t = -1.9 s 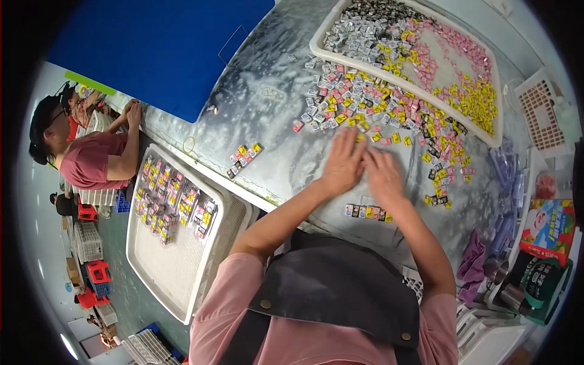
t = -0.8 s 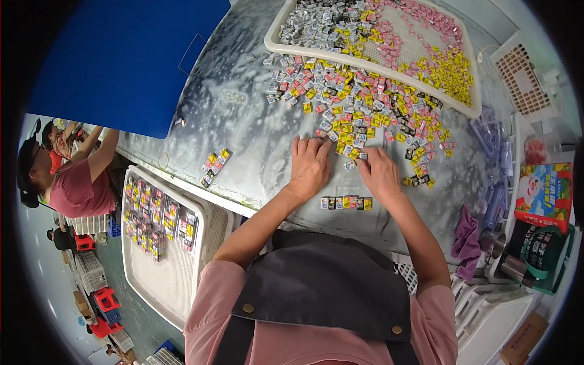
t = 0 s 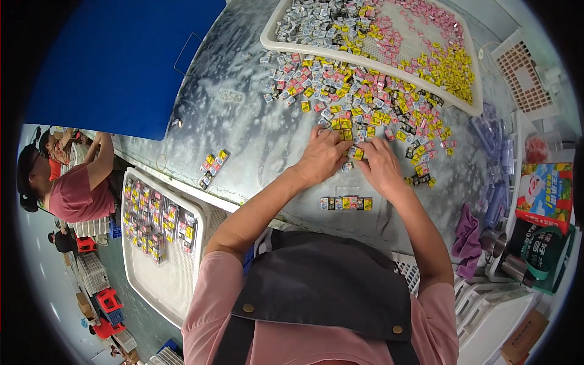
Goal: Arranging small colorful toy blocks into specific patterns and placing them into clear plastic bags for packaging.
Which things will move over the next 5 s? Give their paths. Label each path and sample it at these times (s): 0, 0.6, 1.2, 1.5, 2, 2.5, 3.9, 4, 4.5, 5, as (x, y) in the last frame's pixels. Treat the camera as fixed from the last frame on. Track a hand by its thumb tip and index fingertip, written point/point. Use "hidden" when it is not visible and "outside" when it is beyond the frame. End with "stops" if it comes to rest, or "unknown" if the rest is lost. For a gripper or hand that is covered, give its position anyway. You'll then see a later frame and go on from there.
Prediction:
short row of three toy blocks: (354, 152) (352, 164) (351, 182) (352, 181) (365, 163) (349, 161) (348, 181) stops
small gray toy block: (348, 165) (348, 165) (348, 165) (348, 165) (348, 165) (340, 160) (336, 156) stops
left hand: (343, 160)/(351, 143) (345, 169)/(346, 157) (343, 187)/(344, 176) (342, 186)/(344, 176) (316, 163)/(319, 149) (324, 168)/(320, 154) (337, 194)/(344, 184) (338, 192)/(345, 183) (340, 192)/(346, 183) (342, 208)/(349, 195)
right hand: (362, 161)/(361, 145) (360, 170)/(359, 158) (354, 188)/(353, 174) (354, 187)/(356, 175) (362, 169)/(368, 158) (351, 170)/(356, 160) (359, 193)/(358, 185) (360, 193)/(358, 183) (359, 192)/(357, 184) (354, 188)/(354, 180)

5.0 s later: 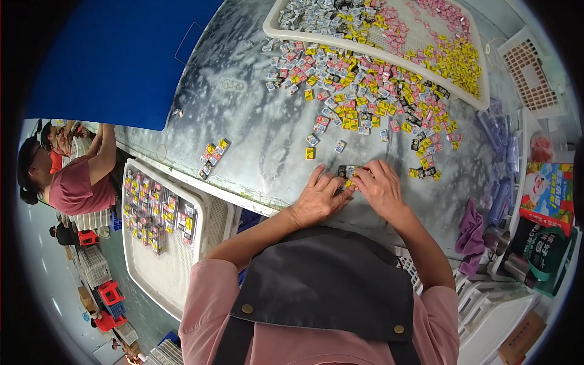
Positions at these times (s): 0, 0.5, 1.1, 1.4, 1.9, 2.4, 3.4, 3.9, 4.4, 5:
clear blister tray with colorful blocks: (349, 183) (349, 183) (349, 183) (333, 191) (204, 181) (203, 163) (211, 159) stops
clear plastic blister tray: hidden hidden hidden hidden hidden hidden hidden hidden (395, 164) (344, 170)
short row of three toy blocks: (349, 171) (350, 171) (351, 171) (355, 168) (238, 152) (213, 151) (204, 155) stops
left hand: (345, 200)/(352, 187) (342, 201)/(353, 190) (312, 177)/(309, 167) (323, 175)/(321, 174) (219, 177)/(222, 178) (203, 174)/(206, 175) (286, 171)/(287, 166) (282, 169)/(285, 163) (372, 172)/(361, 147) (334, 165)/(353, 157)
right hand: (358, 180)/(358, 171) (361, 187)/(355, 175) (391, 180)/(392, 174) (384, 182)/(383, 183) (271, 142)/(275, 144) (241, 131)/(246, 129) (456, 153)/(457, 152) (480, 185)/(481, 187) (410, 175)/(411, 177) (341, 201)/(344, 193)

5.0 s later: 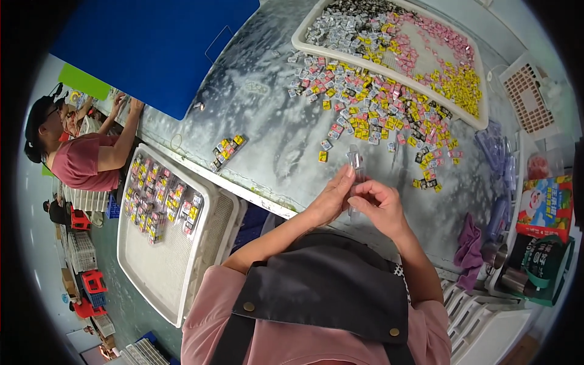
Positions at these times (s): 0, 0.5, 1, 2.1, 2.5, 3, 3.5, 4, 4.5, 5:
clear plastic blister tray: (355, 173) (363, 185) (362, 179) (342, 160) (346, 166) (355, 168) (357, 171) (401, 170) (444, 185) (435, 178)
left hand: (347, 167)/(363, 164) (355, 177)/(368, 170) (343, 171)/(373, 176) (325, 159)/(349, 156) (332, 164)/(351, 156) (336, 167)/(357, 160) (337, 167)/(361, 164) (373, 154)/(378, 152) (413, 179)/(417, 174) (404, 178)/(408, 171)
right hand: (351, 201)/(353, 194) (364, 188)/(363, 182) (347, 200)/(354, 193) (333, 189)/(337, 180) (341, 194)/(342, 187) (346, 197)/(347, 191) (347, 196)/(348, 192) (427, 185)/(431, 183) (423, 181)/(418, 177) (416, 182)/(414, 177)

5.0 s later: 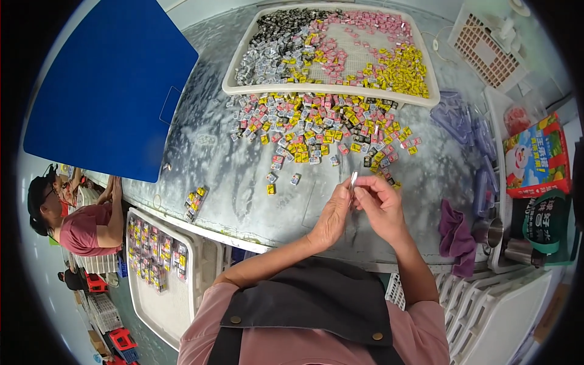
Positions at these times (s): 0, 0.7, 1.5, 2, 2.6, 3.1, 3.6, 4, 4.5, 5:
clear plastic blister tray: (352, 189) (338, 190) (322, 198) (321, 199) (318, 210) stops
left hand: (345, 190)/(356, 179) (325, 173)/(349, 176) (327, 227)/(323, 204) (319, 222)/(318, 203) (299, 220)/(304, 205) (282, 189)/(284, 179) (304, 181)/(306, 166) (315, 164)/(318, 149) (294, 151)/(297, 137) (288, 181)/(291, 170)
right hand: (355, 191)/(354, 186) (419, 149)/(424, 141) (386, 197)/(393, 179) (344, 197)/(338, 184) (339, 197)/(337, 187) (328, 181)/(324, 170) (319, 174)/(316, 162) (330, 149)/(323, 139) (327, 154)/(321, 144) (332, 181)/(327, 174)

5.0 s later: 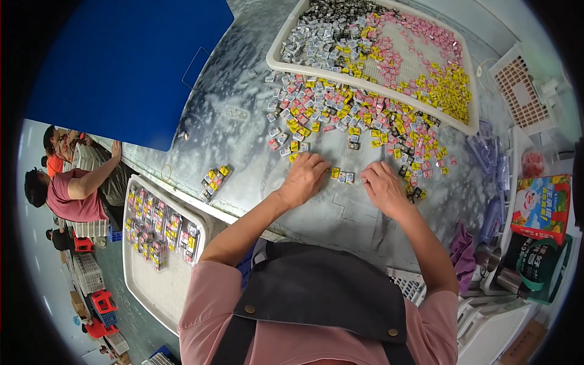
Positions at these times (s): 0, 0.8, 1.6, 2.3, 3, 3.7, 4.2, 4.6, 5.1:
long row of colorful toy blocks: (342, 175) (352, 171) (354, 168) (361, 169) stops
small gray toy block: (349, 178) (353, 172) (362, 170) (367, 171) stops
left hand: (323, 174)/(328, 164) (341, 179)/(346, 165) (349, 176)/(346, 156) (341, 178)/(346, 160) (341, 176)/(345, 158) (341, 175)/(345, 158) (344, 175)/(349, 162) (328, 168)/(331, 154) (347, 174)/(353, 161)
right hand: (367, 183)/(365, 176) (362, 178)/(362, 166) (358, 155)/(355, 146) (379, 180)/(382, 169) (396, 186)/(400, 178) (385, 178)/(385, 164) (377, 181)/(375, 166) stops

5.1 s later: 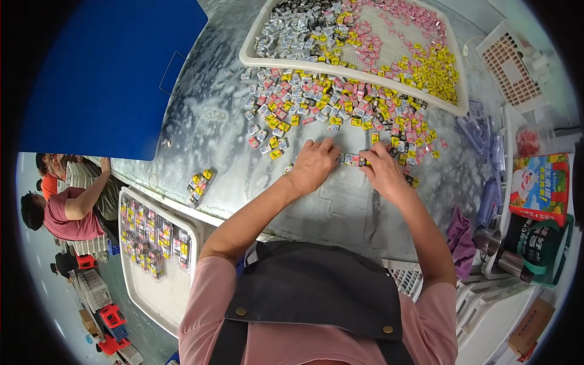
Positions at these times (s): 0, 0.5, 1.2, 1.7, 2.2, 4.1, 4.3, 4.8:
long row of colorful toy blocks: (350, 160) (349, 160) (348, 160) (348, 160) (348, 160) (343, 195) stops
small gray toy block: (349, 160) (348, 160) (348, 160) (348, 160) (348, 160) (343, 195) stops
left hand: (333, 165)/(338, 151) (321, 165)/(323, 139) (322, 166)/(327, 151) (333, 168)/(339, 152) (335, 167)/(342, 154) (316, 203)/(324, 196) (316, 202)/(323, 195) (316, 205)/(327, 191)
right hand: (364, 169)/(362, 155) (366, 171)/(366, 153) (367, 171)/(367, 153) (364, 170)/(363, 155) (361, 168)/(359, 157) (363, 208)/(366, 200) stops

